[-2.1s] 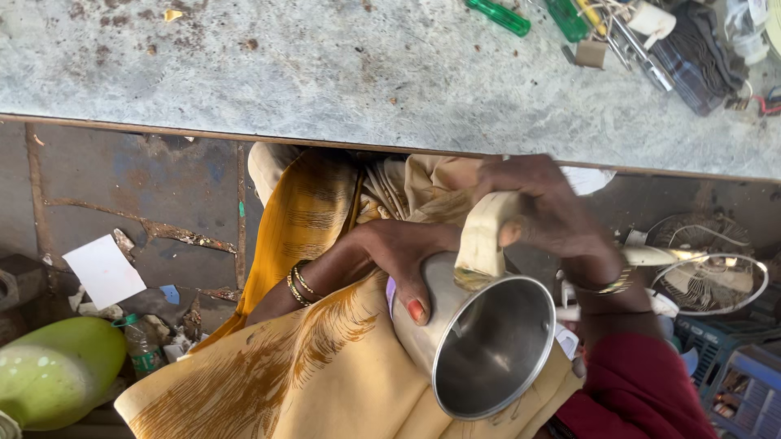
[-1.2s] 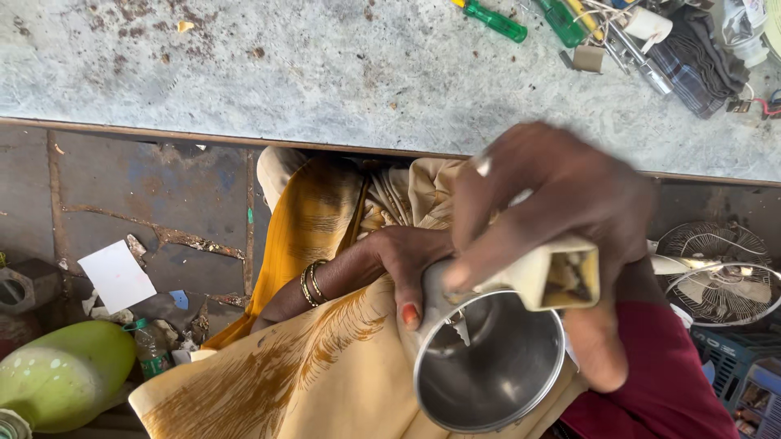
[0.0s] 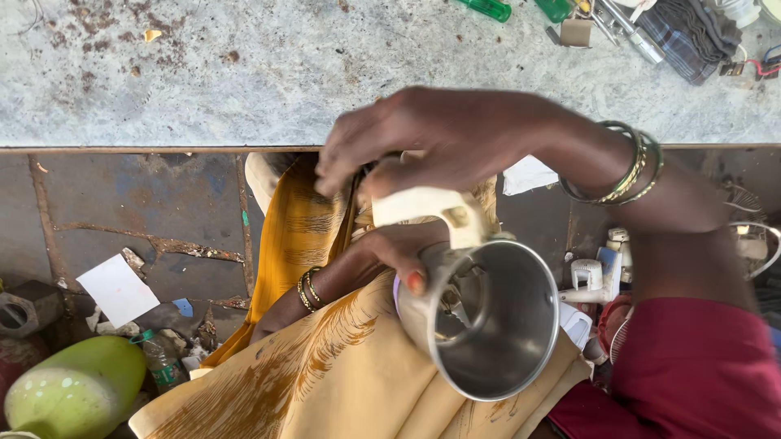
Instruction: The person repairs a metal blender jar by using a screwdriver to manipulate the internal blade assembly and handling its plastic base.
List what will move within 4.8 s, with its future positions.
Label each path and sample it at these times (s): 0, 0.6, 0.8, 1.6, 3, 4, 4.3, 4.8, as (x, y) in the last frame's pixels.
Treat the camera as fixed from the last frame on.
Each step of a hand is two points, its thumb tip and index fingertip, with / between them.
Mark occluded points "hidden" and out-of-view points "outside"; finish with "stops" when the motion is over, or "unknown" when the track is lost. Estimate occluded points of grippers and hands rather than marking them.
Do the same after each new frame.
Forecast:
steel blender jar with purple base: (478, 317) (481, 315) (473, 307) (472, 327) (489, 307) (469, 242) (480, 257) (483, 311)
cream plastic jar handle: (433, 210) (474, 208) (464, 206) (534, 204) (464, 214) (418, 172) (441, 171) (478, 200)
left hand: (416, 281)/(454, 244) (417, 277)/(467, 251) (416, 279)/(463, 253) (409, 277)/(458, 253) (427, 274)/(470, 258) (413, 280)/(473, 257) (409, 279)/(477, 265) (415, 287)/(484, 278)
right hand: (373, 204)/(340, 199) (511, 142)/(436, 196) (496, 204)/(438, 207) (592, 270)/(545, 201) (381, 239)/(453, 212) (436, 200)/(410, 161) (434, 197)/(422, 169) (492, 185)/(475, 164)

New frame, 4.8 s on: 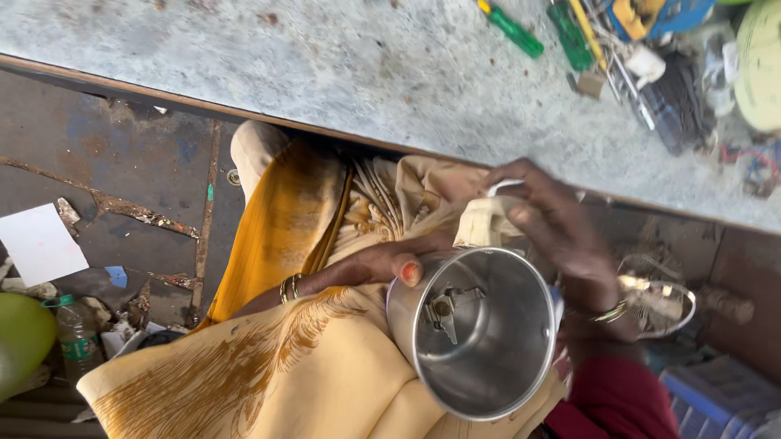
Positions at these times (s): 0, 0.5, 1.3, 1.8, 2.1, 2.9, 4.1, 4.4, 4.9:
steel blender jar with purple base: (473, 329) (476, 356) (485, 341) (499, 338) (496, 336) (486, 347) (481, 342) (489, 328) (486, 305)
cream plastic jar handle: (486, 219) (547, 244) (602, 253) (531, 240) (496, 224) (502, 225) (578, 241) (596, 231) (473, 205)
left hand: (414, 294)/(474, 298) (413, 294)/(486, 298) (444, 300)/(511, 290) (475, 321)/(490, 287) (461, 314)/(498, 272) (443, 291)/(476, 283) (424, 284)/(496, 275) (464, 298)/(522, 273) (462, 282)/(488, 241)
right hand: (503, 207)/(487, 185) (609, 290)/(587, 220) (703, 285)/(618, 250) (499, 256)/(467, 248) (463, 194)/(430, 173) (494, 248)/(471, 209) (619, 278)/(598, 235) (682, 285)/(561, 229) (429, 201)/(427, 200)

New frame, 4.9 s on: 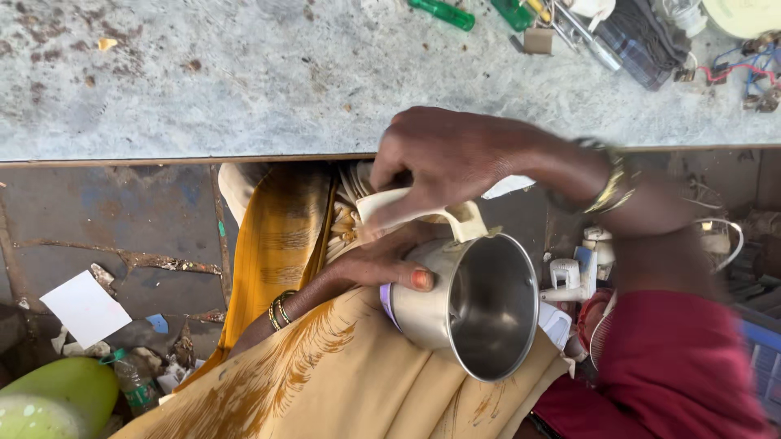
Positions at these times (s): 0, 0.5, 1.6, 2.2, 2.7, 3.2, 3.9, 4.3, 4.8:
steel blender jar with purple base: (461, 302) (441, 210) (450, 190) (463, 170) (500, 143) (462, 174) (391, 208) (436, 176) (431, 169)
cream plastic jar handle: (421, 210) (387, 266) (382, 147) (414, 207) (372, 152) (347, 155) (357, 205) (328, 138) (345, 201)
left hand: (429, 285)/(460, 235) (434, 245)/(399, 160) (388, 144)/(417, 133) (395, 206)/(457, 163) (314, 118)/(391, 122) (307, 150)/(346, 145) (359, 260)/(331, 183) (262, 92)/(333, 85) (390, 247)/(320, 190)
right hand: (369, 216)/(380, 210) (520, 185)/(459, 155) (441, 262)/(511, 183) (480, 130)/(456, 134) (501, 229)/(575, 123) (452, 260)/(526, 180) (481, 219)/(497, 129) (450, 259)/(483, 145) (475, 144)/(444, 133)

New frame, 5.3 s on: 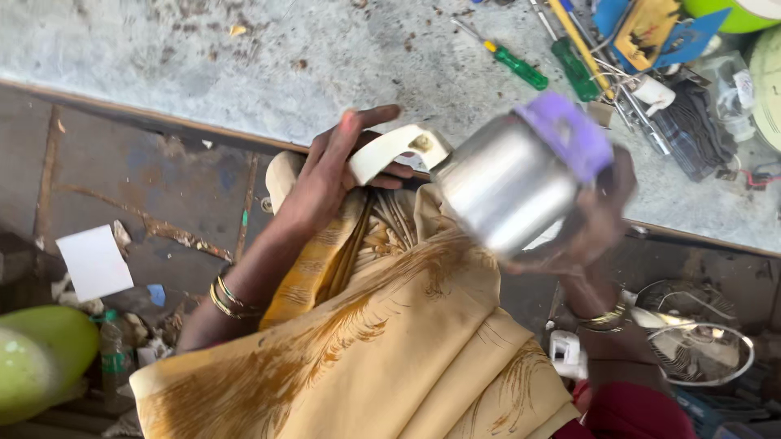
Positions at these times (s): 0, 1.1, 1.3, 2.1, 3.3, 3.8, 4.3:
steel blender jar with purple base: (521, 178) (472, 228) (465, 230) (511, 177) (512, 147) (497, 126) (489, 95)
cream plastic jar handle: (395, 149) (399, 174) (397, 181) (443, 237) (402, 205) (416, 160) (411, 135)
left hand: (352, 114)/(397, 112) (397, 147)/(407, 152) (404, 152)/(412, 160) (440, 259)/(512, 271) (407, 148)/(419, 194) (432, 208)/(419, 123) (445, 147)/(430, 117)
right hand: (504, 255)/(586, 190) (481, 234)/(484, 289) (467, 246)/(502, 283) (582, 157)/(527, 122) (518, 223)/(567, 116) (552, 102)/(535, 82) (531, 98)/(547, 63)

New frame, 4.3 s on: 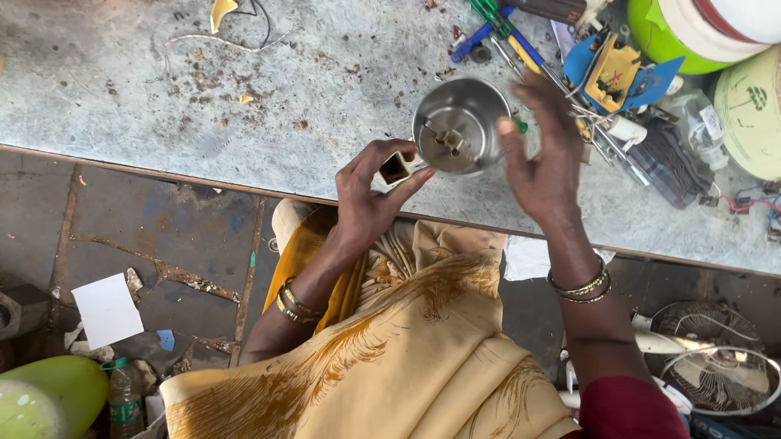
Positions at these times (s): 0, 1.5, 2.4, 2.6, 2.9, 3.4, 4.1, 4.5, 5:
steel blender jar with purple base: (461, 126) (473, 138) (475, 125) (480, 113) (481, 113) (489, 114) (438, 40) (437, 104) (442, 132)
cream plastic jar handle: (395, 168) (415, 187) (433, 192) (438, 151) (447, 149) (463, 175) (269, 176) (276, 195) outside
left hand: (428, 175)/(411, 150) (440, 175)/(430, 182) (451, 187)/(451, 188) (470, 144)/(450, 161) (486, 153)/(468, 167) (478, 183)/(487, 195) (184, 167)/(244, 191) (170, 135)/(212, 172) (279, 71)/(224, 15)
right hand: (499, 125)/(509, 93) (471, 93)/(456, 83) (457, 87)/(454, 78) (465, 87)/(459, 70) (458, 95)/(461, 76) (468, 71)/(467, 53) (478, 36)/(496, 50) (461, 85)/(495, 113) (481, 110)/(509, 144)

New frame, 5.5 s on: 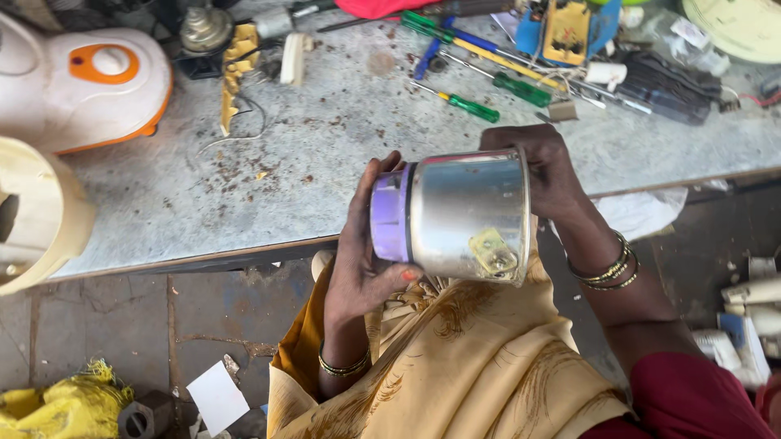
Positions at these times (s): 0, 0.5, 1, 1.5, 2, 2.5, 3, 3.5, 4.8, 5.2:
steel blender jar with purple base: (454, 216) (473, 214) (441, 193) (416, 185) (420, 164) (424, 149) (445, 143) (440, 146) (432, 216) (427, 226)
left hand: (417, 278)/(373, 160) (436, 284)/(385, 164) (373, 179)/(437, 172) (368, 180)/(424, 155) (366, 181)/(402, 155) (406, 164)/(370, 136) (452, 193)/(428, 164) (458, 200)/(442, 180) (422, 252)/(406, 196) (420, 281)/(391, 201)
right hand: (480, 175)/(496, 176) (488, 178)/(501, 175) (477, 173)/(514, 187) (427, 250)/(408, 238) (424, 222)/(409, 207) (470, 155)/(453, 140) (462, 139)/(453, 141) (464, 139)/(455, 148) (437, 221)/(447, 214) (511, 205)/(512, 197)

